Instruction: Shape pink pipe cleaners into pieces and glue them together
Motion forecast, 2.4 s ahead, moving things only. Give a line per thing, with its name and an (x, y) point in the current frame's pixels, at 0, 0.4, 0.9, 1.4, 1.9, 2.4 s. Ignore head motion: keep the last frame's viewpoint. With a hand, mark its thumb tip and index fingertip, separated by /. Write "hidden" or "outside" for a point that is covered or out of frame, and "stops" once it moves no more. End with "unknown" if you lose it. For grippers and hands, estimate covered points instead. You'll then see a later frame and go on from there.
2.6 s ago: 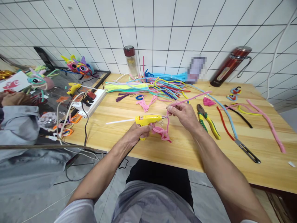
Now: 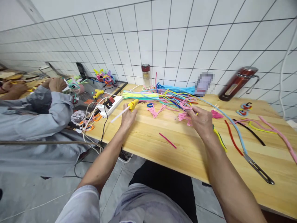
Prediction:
yellow hot glue gun: (132, 105) (129, 107) (128, 111) stops
shaped pink pipe cleaner piece: (184, 115) (179, 120) (177, 122) (174, 122) (172, 113) (172, 116)
left hand: (136, 110)/(134, 107) (127, 115)/(126, 107) (129, 113)/(127, 106) (180, 114)/(178, 115) (168, 109)/(168, 111) (167, 111)/(168, 113)
right hand: (187, 109)/(185, 114) (180, 114)/(177, 117) (178, 114)/(175, 113) (175, 114)/(174, 111) (184, 107)/(182, 110) (178, 109)/(177, 109)

